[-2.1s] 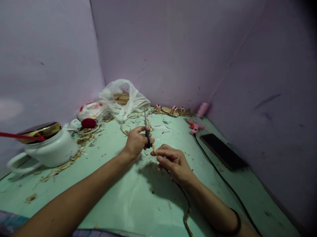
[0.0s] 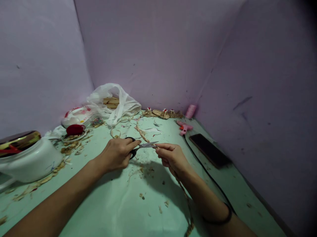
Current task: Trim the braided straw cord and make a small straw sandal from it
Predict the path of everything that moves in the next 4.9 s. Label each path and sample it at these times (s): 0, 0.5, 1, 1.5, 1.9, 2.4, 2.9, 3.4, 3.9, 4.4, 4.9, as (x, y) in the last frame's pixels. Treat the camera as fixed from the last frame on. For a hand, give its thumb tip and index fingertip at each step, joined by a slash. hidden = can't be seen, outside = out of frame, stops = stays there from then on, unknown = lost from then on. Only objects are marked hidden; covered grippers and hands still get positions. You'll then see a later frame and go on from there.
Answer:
black-handled scissors: (140, 146) (139, 147) (130, 133) (135, 138) (124, 134) (130, 136) (128, 135) (117, 138) (107, 144) (96, 152) (96, 152)
braided straw cord: (156, 147) (155, 147) (155, 147) (155, 146) (144, 155) (140, 161) (140, 158) (147, 148) (146, 150) (139, 159) (138, 155)
left hand: (129, 152)/(140, 143) (127, 153)/(141, 147) (133, 144)/(134, 134) (135, 147)/(136, 139) (135, 137)/(130, 132) (142, 144)/(135, 136) (142, 143)/(134, 134) (120, 146)/(118, 141) unknown
right hand: (155, 150)/(152, 147) (154, 151)/(151, 149) (154, 151)/(151, 146) (155, 149)/(153, 147) (144, 159)/(144, 157) (139, 163)/(138, 163) (141, 161)/(138, 160) (147, 153)/(145, 152) (145, 155)/(144, 152) (137, 165)/(141, 168) (136, 165)/(139, 167)

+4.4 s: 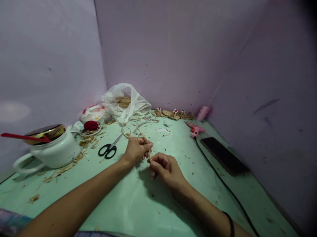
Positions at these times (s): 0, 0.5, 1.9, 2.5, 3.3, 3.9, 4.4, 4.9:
braided straw cord: (150, 157) (149, 153) (153, 153) (155, 154) (155, 153) (154, 152) (154, 152) (163, 147)
left hand: (156, 144)/(152, 148) (146, 130)/(148, 132) (153, 142)/(150, 145) (154, 141)/(152, 145) (151, 138)/(147, 139) (147, 134)/(146, 139) (150, 136)/(148, 142) (112, 145)/(114, 142)
right hand: (149, 162)/(152, 166) (148, 163)/(150, 165) (153, 160)/(150, 158) (154, 159)/(151, 153) (154, 160)/(155, 153) (155, 160)/(153, 156) (154, 158)/(152, 155) (162, 151)/(164, 147)

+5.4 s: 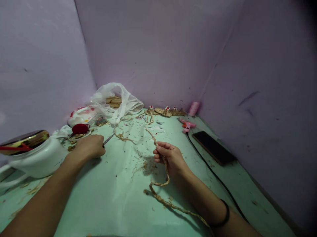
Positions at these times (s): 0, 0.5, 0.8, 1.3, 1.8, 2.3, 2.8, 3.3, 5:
black-handled scissors: (104, 143) (123, 143) (140, 142) (143, 147) (141, 147) (131, 134) (117, 133) (88, 147) (94, 137)
braided straw cord: (157, 144) (157, 143) (158, 143) (156, 144) (156, 143) (155, 143) (147, 159) (148, 159) (155, 149)
right hand: (156, 147)/(157, 144) (156, 146)/(157, 143) (157, 145)/(156, 142) (155, 146)/(154, 147) (157, 145)/(156, 144) (155, 149)/(154, 146) (143, 164)/(145, 162) (142, 168)/(144, 163) (153, 154)/(156, 135)

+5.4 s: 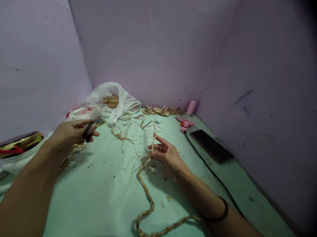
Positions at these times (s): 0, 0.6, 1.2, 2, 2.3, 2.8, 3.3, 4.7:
black-handled scissors: (91, 128) (127, 137) (109, 149) (109, 149) (109, 149) (109, 149) (109, 149) (139, 144)
braided straw cord: (152, 149) (145, 154) (144, 153) (147, 153) (149, 155) (146, 155) (150, 158) (157, 154)
left hand: (103, 126)/(102, 126) (134, 143)/(131, 136) (144, 138)/(146, 141) (147, 142)/(144, 146) (148, 142)/(145, 147) (149, 146)/(145, 150) (152, 157)/(151, 160) (134, 153)/(139, 142)
right hand: (150, 154)/(153, 136) (144, 167)/(141, 143) (144, 170)/(139, 145) (151, 160)/(143, 151) (148, 149)/(143, 152) (144, 158)/(148, 163) (149, 152)/(150, 146) (153, 147)/(154, 142)

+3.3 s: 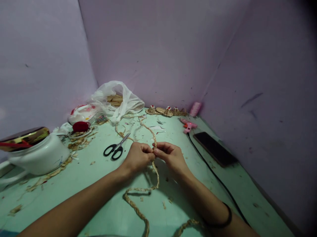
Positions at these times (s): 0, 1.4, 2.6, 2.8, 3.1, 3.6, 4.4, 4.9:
black-handled scissors: (118, 146) (143, 143) (144, 147) (143, 143) stops
braided straw cord: (153, 158) (161, 155) (161, 157) (163, 156) (163, 153) (166, 154) (166, 155) (167, 159)
left hand: (155, 157)/(154, 160) (137, 152)/(143, 141) (134, 154)/(146, 144) (137, 152)/(145, 142) stops
right hand: (153, 151)/(154, 146) (157, 147)/(158, 143) (155, 149)/(157, 147) (159, 149)/(159, 142) (162, 154)/(156, 142) (163, 152)/(161, 144) (160, 154)/(157, 142) (156, 152)/(153, 143)

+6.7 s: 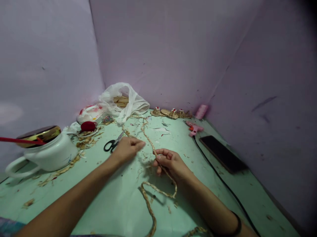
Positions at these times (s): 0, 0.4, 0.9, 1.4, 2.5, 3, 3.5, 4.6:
braided straw cord: (158, 161) (147, 166) (151, 168) (155, 171) (162, 164) (160, 165) (153, 162) (150, 165)
left hand: (145, 144)/(140, 152) (150, 141)/(148, 148) (157, 155)/(154, 165) (161, 167)/(158, 175) (159, 178)/(159, 184) (156, 143)/(157, 149) (153, 143)/(149, 147) (146, 137)/(143, 138)
right hand: (155, 157)/(155, 153) (146, 175)/(151, 173) (157, 152)/(154, 152) (156, 155)/(157, 151) (165, 147)/(166, 141) (156, 156)/(154, 149) (149, 163)/(151, 159) (149, 171)/(151, 174)

